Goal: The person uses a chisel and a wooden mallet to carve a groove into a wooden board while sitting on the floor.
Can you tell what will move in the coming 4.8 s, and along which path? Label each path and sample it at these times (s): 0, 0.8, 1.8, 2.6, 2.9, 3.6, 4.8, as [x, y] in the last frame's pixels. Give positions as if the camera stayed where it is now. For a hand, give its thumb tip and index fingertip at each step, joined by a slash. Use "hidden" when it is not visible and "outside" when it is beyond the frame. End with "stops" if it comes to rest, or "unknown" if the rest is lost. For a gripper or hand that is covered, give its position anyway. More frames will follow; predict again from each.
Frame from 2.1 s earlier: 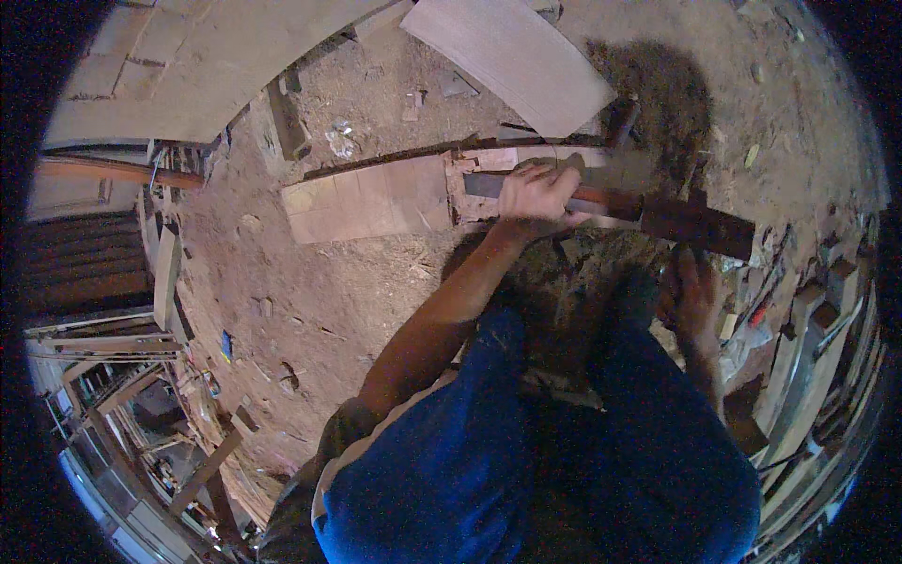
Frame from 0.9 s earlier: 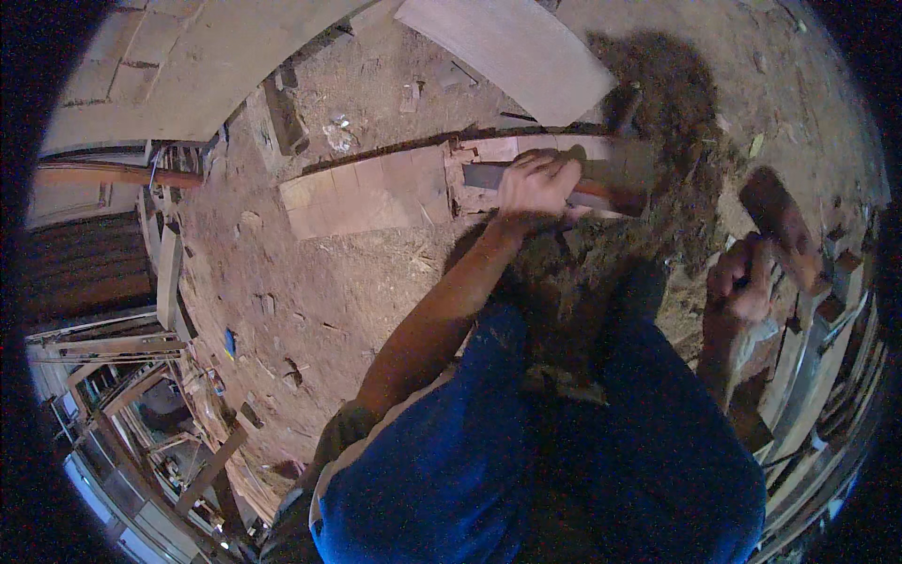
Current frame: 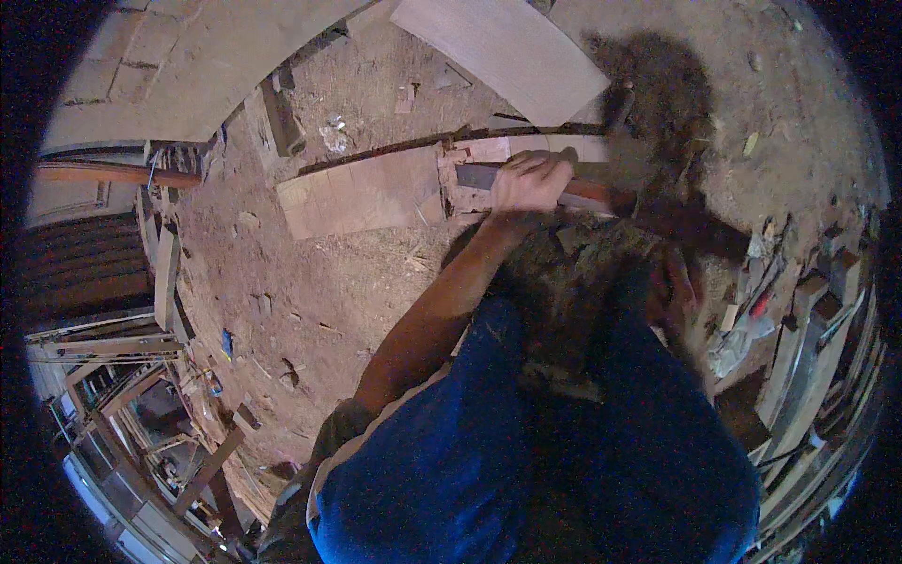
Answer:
dark wooden mallet: [691, 228] [814, 258] [691, 230] [778, 232] [855, 288] [790, 233] [785, 247]
left hand: [584, 200]/[559, 174] [588, 211]/[557, 178] [570, 199]/[559, 175] [562, 185]/[559, 173] [563, 187]/[566, 171] [566, 188]/[562, 178] [574, 189]/[568, 182]
right hand: [712, 246]/[696, 251] [788, 271]/[773, 262] [717, 256]/[704, 259] [757, 262]/[746, 259] [829, 291]/[813, 282] [752, 261]/[745, 262] [768, 277]/[755, 285]

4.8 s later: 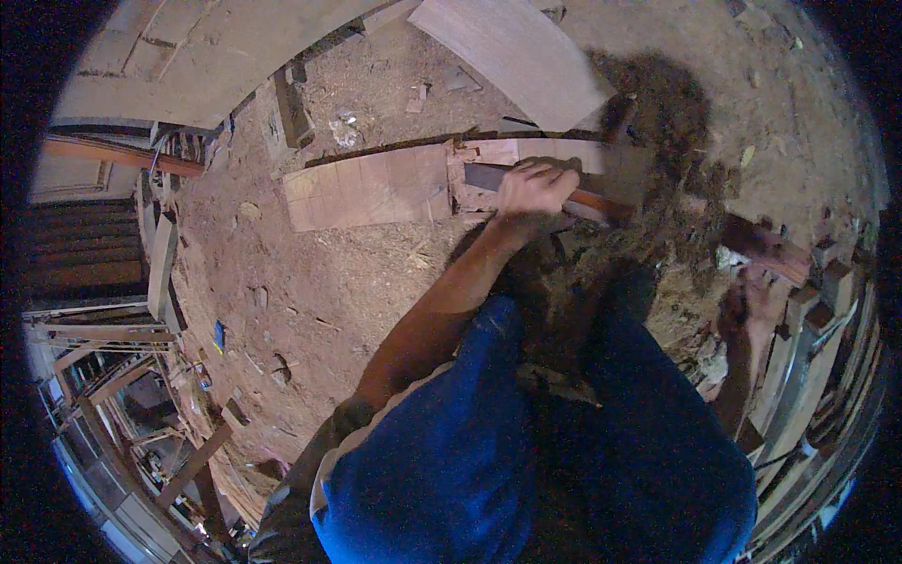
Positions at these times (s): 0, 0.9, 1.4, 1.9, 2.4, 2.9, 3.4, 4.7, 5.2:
dark wooden mallet: [765, 248] [747, 241] [734, 248] [705, 258] [801, 280] [677, 246] [715, 246] [678, 235] [754, 238]
right hand: [749, 276]/[737, 284] [723, 273]/[721, 274] [716, 262]/[701, 271] [685, 272]/[676, 282] [783, 286]/[768, 283] [678, 268]/[669, 278] [695, 267]/[686, 281] [688, 261]/[677, 269] [726, 262]/[713, 269]

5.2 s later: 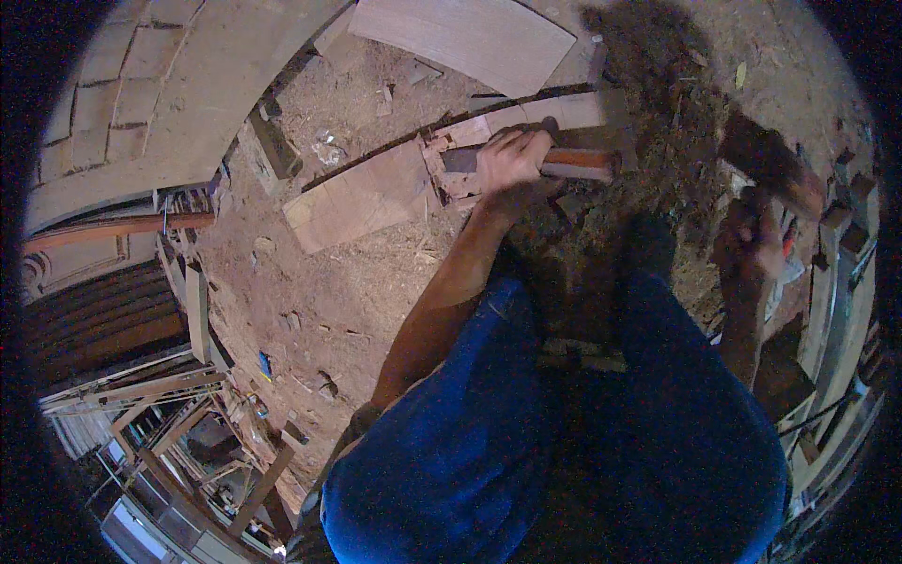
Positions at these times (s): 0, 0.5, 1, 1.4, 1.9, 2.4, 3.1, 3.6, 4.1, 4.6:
dark wooden mallet: [772, 164] [686, 175] [685, 180] [841, 209] [681, 187] [681, 180] [664, 189] [802, 218] [666, 190] [668, 199]
right hand: [746, 196]/[734, 206] [711, 215]/[704, 213] [680, 225]/[679, 211] [805, 227]/[786, 221] [672, 229]/[675, 225] [696, 221]/[694, 218] [652, 262]/[661, 237] [740, 237]/[751, 211] [654, 244]/[667, 209] [657, 253]/[671, 215]

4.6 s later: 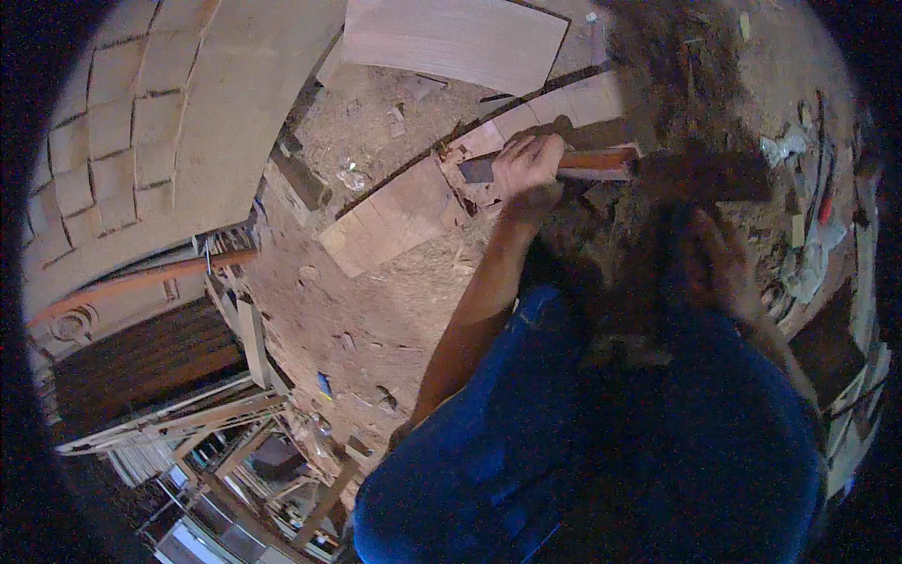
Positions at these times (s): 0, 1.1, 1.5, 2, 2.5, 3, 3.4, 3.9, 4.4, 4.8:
chisel with reddish wooden handle: [547, 166] [550, 166] [558, 164] [548, 165] [554, 161] [551, 162] [564, 162] [552, 161] [571, 158] [546, 166]
dark wooden mallet: [703, 176] [850, 159] [797, 153] [814, 162] [805, 155] [781, 147] [748, 156] [762, 148] [837, 165] [700, 168]
left hand: [565, 162]/[552, 149] [580, 168]/[564, 154] [571, 158]/[563, 149] [569, 161]/[551, 151] [566, 156]/[557, 148] [572, 163]/[554, 151] [566, 157]/[554, 148] [572, 153]/[562, 146] [583, 152]/[576, 145] [570, 156]/[562, 151]
right hand: [700, 239]/[709, 194] [775, 220]/[781, 190] [710, 224]/[719, 195] [765, 195]/[762, 180] [718, 208]/[722, 200] [771, 194]/[768, 206] [769, 203]/[755, 180] [759, 216]/[753, 217] [777, 220]/[766, 202] [708, 229]/[708, 208]

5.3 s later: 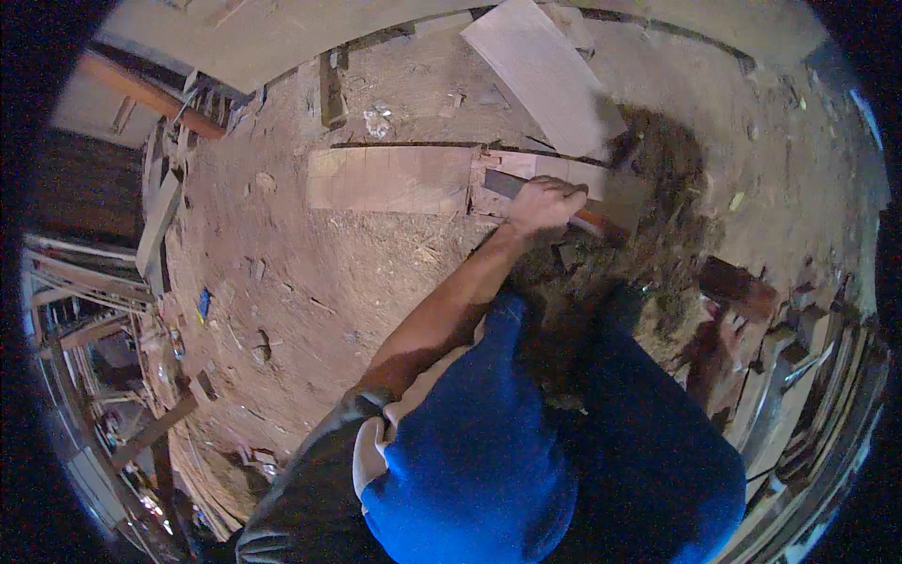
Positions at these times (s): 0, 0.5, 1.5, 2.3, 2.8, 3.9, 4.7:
dark wooden mallet: [737, 289] [760, 272] [701, 241] [800, 312] [684, 253] [699, 260] [747, 282]
right hand: [714, 314]/[711, 301] [716, 283]/[708, 268] [707, 263]/[695, 268] [777, 307]/[764, 303] [688, 281]/[671, 290] [695, 293]/[681, 307] [721, 294]/[704, 302]

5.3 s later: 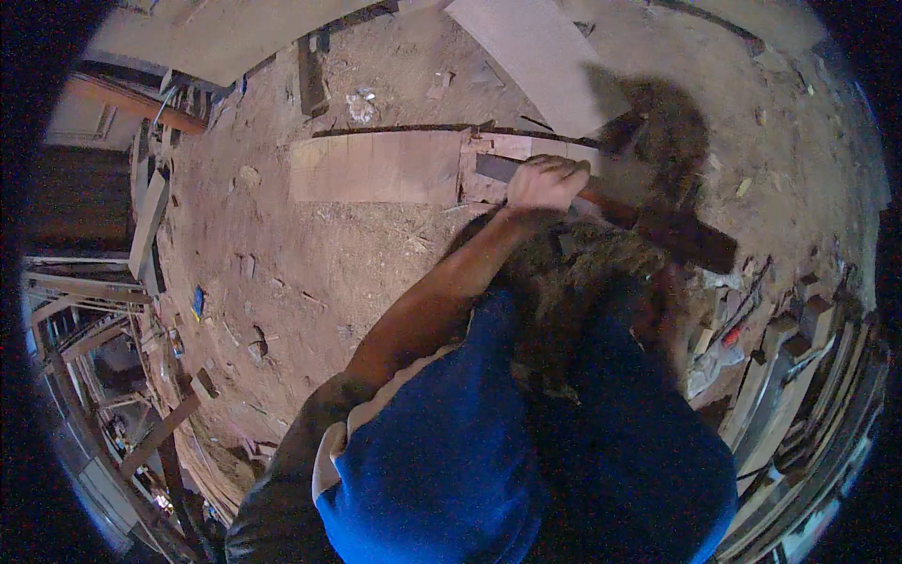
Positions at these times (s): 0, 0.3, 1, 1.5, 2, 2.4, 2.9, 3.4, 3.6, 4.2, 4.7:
dark wooden mallet: [686, 238] [688, 249] [784, 272] [744, 288] [762, 305] [671, 254] [677, 252] [686, 256] [751, 281] [666, 261] [667, 258]
right hand: [707, 279]/[692, 284] [705, 265]/[692, 271] [764, 298]/[747, 295] [688, 253]/[677, 249] [723, 298]/[713, 292] [660, 278]/[648, 290] [668, 293]/[661, 289] [726, 310]/[709, 301] [729, 300]/[711, 291] [686, 286]/[666, 283] [666, 284]/[646, 285]

